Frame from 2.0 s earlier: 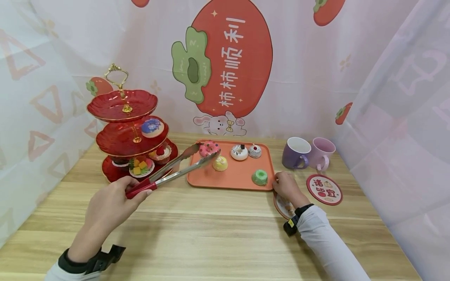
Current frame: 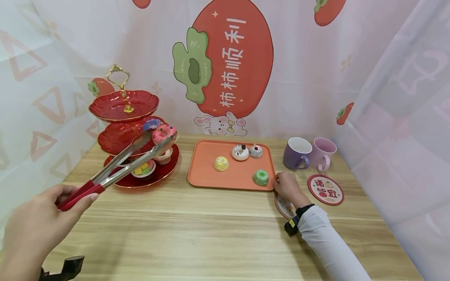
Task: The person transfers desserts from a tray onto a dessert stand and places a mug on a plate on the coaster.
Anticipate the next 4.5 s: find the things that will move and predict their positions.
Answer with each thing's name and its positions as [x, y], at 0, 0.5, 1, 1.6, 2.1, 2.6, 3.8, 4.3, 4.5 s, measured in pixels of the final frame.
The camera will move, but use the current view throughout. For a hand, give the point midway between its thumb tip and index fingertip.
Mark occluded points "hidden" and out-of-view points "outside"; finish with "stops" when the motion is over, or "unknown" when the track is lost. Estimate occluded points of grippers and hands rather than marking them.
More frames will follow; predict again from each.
metal tongs with red handle: [116, 171] [106, 173] [82, 175] [64, 177] [67, 167] [74, 166] [69, 173] [77, 177] [85, 176]
pink donut with dark sprinkles: [164, 136] [156, 137] [138, 135] [119, 135] [115, 131] [119, 133] [121, 135] stops
left hand: [83, 197] [69, 200] [41, 201] [23, 203] [27, 195] [36, 191] [25, 202] [34, 208] [45, 208]

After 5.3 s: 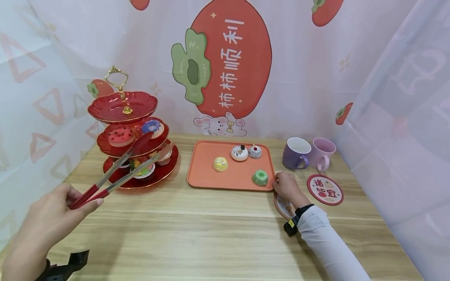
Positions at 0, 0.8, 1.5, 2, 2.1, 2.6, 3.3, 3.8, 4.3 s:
metal tongs with red handle: [119, 173] [142, 166] [154, 160] [169, 161] [173, 162] [186, 162] [200, 164] [209, 166] [214, 167]
left hand: [86, 203] [112, 193] [125, 183] [140, 181] [144, 181] [158, 180] [174, 179] [183, 178] [187, 178]

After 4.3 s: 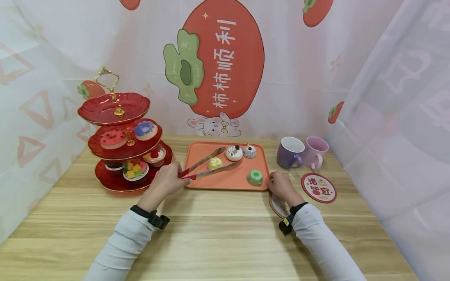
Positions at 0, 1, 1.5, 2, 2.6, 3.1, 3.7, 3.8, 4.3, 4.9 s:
metal tongs with red handle: [208, 167] [212, 164] [212, 163] [212, 163] [211, 163] [207, 164] [201, 165] [200, 165] [192, 165] [182, 165]
white donut with chocolate drizzle: [234, 153] [234, 153] [234, 153] [234, 152] [233, 152] [232, 152] [228, 153] [228, 153] [222, 150] [214, 150]
left hand: [182, 179] [188, 175] [188, 175] [188, 174] [187, 175] [182, 178] [175, 180] [174, 181] [165, 181] [152, 185]

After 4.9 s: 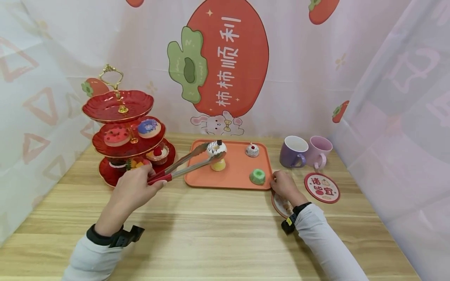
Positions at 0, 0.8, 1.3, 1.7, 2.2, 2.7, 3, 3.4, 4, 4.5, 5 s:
metal tongs with red handle: [185, 164] [165, 164] [150, 164] [138, 163] [120, 165] [103, 169] [90, 172] [86, 174] [80, 174] stops
white donut with chocolate drizzle: [217, 148] [202, 142] [190, 138] [179, 135] [163, 132] [149, 134] [137, 137] [135, 139] [132, 141] [133, 144] [141, 144]
left hand: [155, 183] [133, 184] [118, 186] [104, 187] [86, 190] [68, 194] [53, 198] [48, 199] [37, 199] [34, 198] [32, 198]

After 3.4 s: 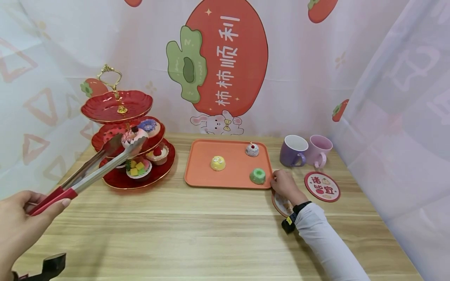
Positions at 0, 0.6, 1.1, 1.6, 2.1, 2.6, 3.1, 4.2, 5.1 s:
metal tongs with red handle: [86, 175] [80, 174] [78, 175] [78, 174] [84, 172] [105, 168] [121, 171] [150, 173] [170, 176]
left hand: [48, 200] [36, 200] [33, 199] [31, 199] [39, 197] [65, 194] [87, 197] [117, 197] [140, 196]

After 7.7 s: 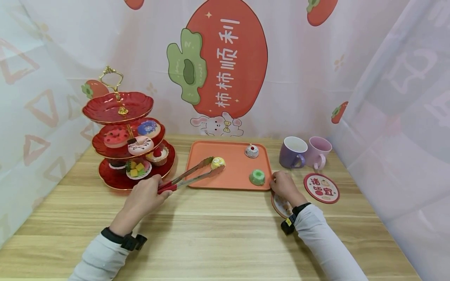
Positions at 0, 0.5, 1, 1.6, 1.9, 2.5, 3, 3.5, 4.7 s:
metal tongs with red handle: [191, 176] [189, 174] [182, 170] [173, 167] [169, 167] [162, 158] [155, 152] [145, 143] [114, 118]
small yellow cake: [218, 163] [217, 161] [213, 154] [205, 149] [202, 147] [198, 138] [194, 130] [186, 120] [156, 86]
left hand: [163, 193] [161, 191] [155, 188] [144, 185] [138, 183] [130, 178] [121, 173] [110, 166] [77, 145]

